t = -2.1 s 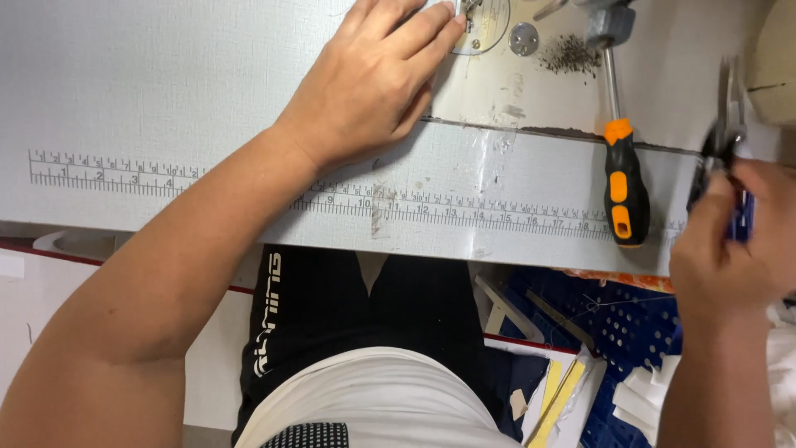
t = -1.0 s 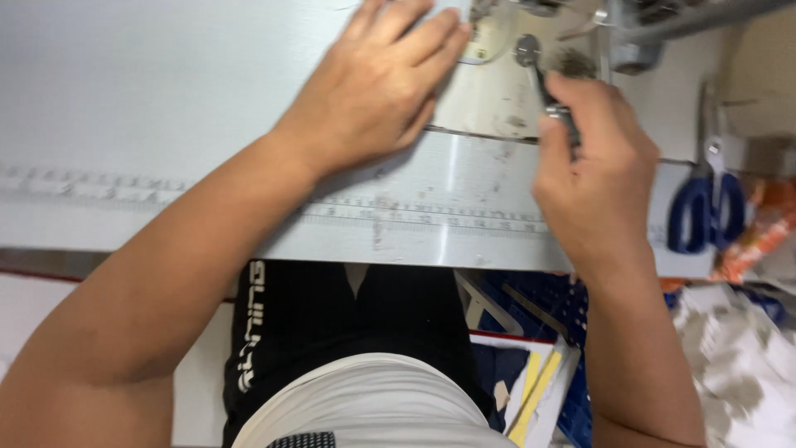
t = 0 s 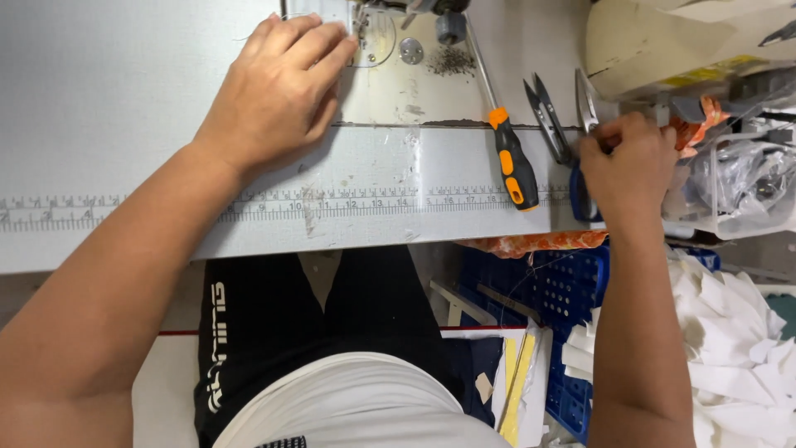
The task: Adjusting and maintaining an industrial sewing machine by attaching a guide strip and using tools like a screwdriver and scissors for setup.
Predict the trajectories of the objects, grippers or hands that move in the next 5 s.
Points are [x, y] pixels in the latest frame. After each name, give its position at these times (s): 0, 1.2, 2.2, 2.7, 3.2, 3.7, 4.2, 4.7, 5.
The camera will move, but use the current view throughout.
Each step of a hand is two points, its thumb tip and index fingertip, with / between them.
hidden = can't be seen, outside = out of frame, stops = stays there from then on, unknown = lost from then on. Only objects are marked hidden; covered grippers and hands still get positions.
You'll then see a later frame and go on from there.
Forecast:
blue-handled scissors: [588, 147] [395, 123] [380, 106] [378, 109] [377, 118] [381, 122] [394, 114] [400, 112] [387, 119]
left hand: [334, 90]/[354, 39] [345, 149]/[355, 136] [341, 135]/[345, 133] [340, 135]/[356, 123] [364, 131]/[356, 103] [358, 66]/[360, 71] [335, 66]/[355, 50] [338, 61]/[345, 48] [329, 80]/[337, 79]
right hand: [593, 142]/[600, 137] [398, 96]/[417, 109] [387, 88]/[385, 104] [387, 75]/[407, 101] [380, 84]/[394, 106] [385, 88]/[393, 102] [389, 87]/[395, 97] [396, 83]/[404, 97] [387, 88]/[406, 103]

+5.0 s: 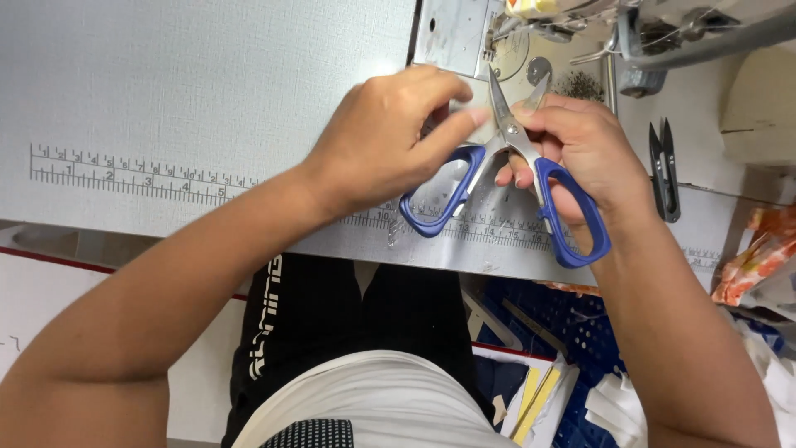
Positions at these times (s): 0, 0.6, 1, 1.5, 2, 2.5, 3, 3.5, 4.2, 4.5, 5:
blue-handled scissors: [510, 144] [494, 129] [490, 129] [499, 134] [506, 139] [523, 136] [540, 136] [536, 133] [507, 143] [497, 137] [500, 132]
left hand: [474, 100]/[474, 94] [450, 108]/[467, 139] [452, 114]/[478, 133] [466, 54]/[478, 56] [475, 63]/[496, 57] [471, 46]/[487, 44] [476, 58]/[492, 46] [477, 56]/[492, 46] [478, 68]/[484, 75] [470, 76]/[498, 69] [467, 62]/[502, 50]
right hand: [512, 107]/[531, 128] [505, 102]/[501, 113] [504, 99]/[523, 120] [507, 97]/[506, 107] [519, 106]/[535, 123] [532, 101]/[523, 104] [547, 101]/[537, 110] [531, 92]/[530, 101] [523, 111]/[521, 117] [509, 120]/[508, 120] [510, 101]/[509, 90]

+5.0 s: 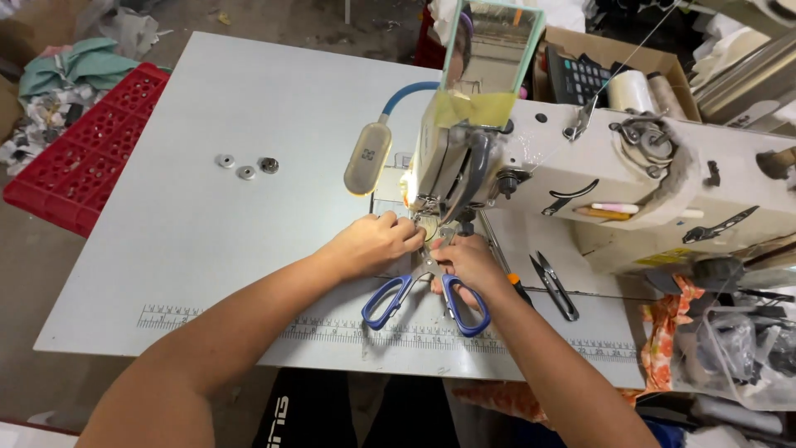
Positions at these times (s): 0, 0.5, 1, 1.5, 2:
left hand: [402, 239]/[420, 231] [398, 240]/[413, 234] [395, 246]/[401, 237] [393, 246]/[404, 232] [398, 248]/[410, 228]

